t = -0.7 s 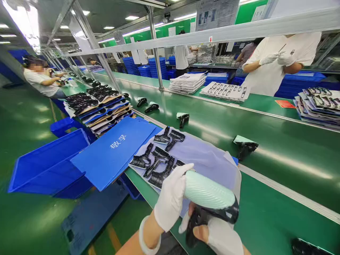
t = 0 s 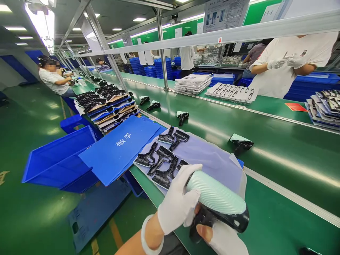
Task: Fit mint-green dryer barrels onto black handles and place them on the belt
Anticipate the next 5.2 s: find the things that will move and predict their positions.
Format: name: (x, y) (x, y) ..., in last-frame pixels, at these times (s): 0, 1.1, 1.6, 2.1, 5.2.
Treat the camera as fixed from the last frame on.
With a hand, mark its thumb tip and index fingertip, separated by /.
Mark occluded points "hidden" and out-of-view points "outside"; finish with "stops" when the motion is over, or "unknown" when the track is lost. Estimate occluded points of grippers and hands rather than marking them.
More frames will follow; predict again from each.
mint-green and black dryer housing: (215, 205) (216, 197) (227, 207) (224, 214) (215, 126)
mint-green and black dryer half shell: (180, 137) (180, 137) (180, 137) (180, 137) (195, 160)
left hand: (200, 185)/(202, 168) (218, 209)/(196, 162) (217, 214)/(202, 167) (223, 232)/(206, 172) unknown
right hand: (198, 229)/(190, 218) (190, 205)/(191, 195) unknown

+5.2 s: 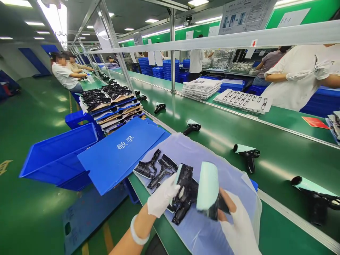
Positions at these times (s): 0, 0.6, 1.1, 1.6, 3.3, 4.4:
mint-green and black dryer half shell: (209, 190) (200, 214) (225, 226) (217, 240) outside outside
mint-green and black dryer half shell: hidden (190, 219) (215, 220) (207, 243) outside outside
right hand: (221, 204)/(218, 186) (216, 225)/(213, 211) (230, 248)/(224, 252) (235, 254)/outside unknown

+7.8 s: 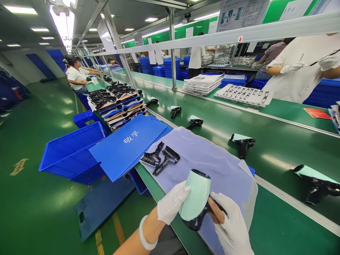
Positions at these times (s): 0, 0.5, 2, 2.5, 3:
mint-green and black dryer half shell: (195, 198) (216, 196) (220, 210) (225, 211) (228, 222)
mint-green and black dryer half shell: (189, 198) (211, 198) (220, 204) (223, 218) (221, 230)
left hand: (190, 184)/(206, 181) (193, 186)/(206, 182) (198, 193)/(202, 174) (216, 230)/(202, 173) (224, 251)/(210, 179)
right hand: (216, 209)/(209, 196) (205, 211)/(200, 195) unknown

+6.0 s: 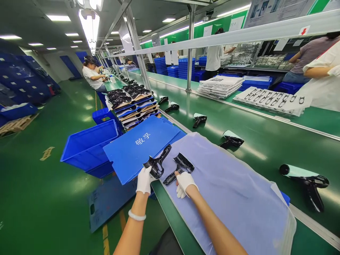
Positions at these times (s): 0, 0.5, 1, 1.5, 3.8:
mint-green and black dryer half shell: (182, 166) (211, 176) (203, 216) (240, 226) outside
mint-green and black dryer half shell: (156, 164) (166, 188) (197, 226) (240, 239) outside
left hand: (153, 163)/(153, 163) (159, 174)/(168, 176) (198, 200)/(209, 194) (209, 222)/(224, 215) outside/(232, 214)
right hand: (173, 171)/(174, 175) (209, 193)/(210, 181) (224, 231)/(216, 215) (225, 247)/(215, 225) (231, 237)/(226, 239)

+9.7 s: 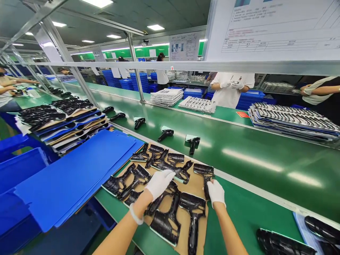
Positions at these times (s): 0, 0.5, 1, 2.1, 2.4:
mint-green and black dryer half shell: (205, 175) (212, 184) (179, 201) (181, 203) (180, 217)
mint-green and black dryer half shell: (169, 184) (152, 190) (161, 191) (175, 205) (172, 221)
left hand: (174, 173)/(173, 175) (148, 179)/(152, 180) (162, 190)/(173, 182) (175, 222)/(174, 181) (184, 236)/(181, 200)
right hand: (206, 179)/(206, 181) (220, 193)/(208, 190) (193, 214)/(187, 198) (177, 226)/(175, 214) (173, 236)/(167, 227)

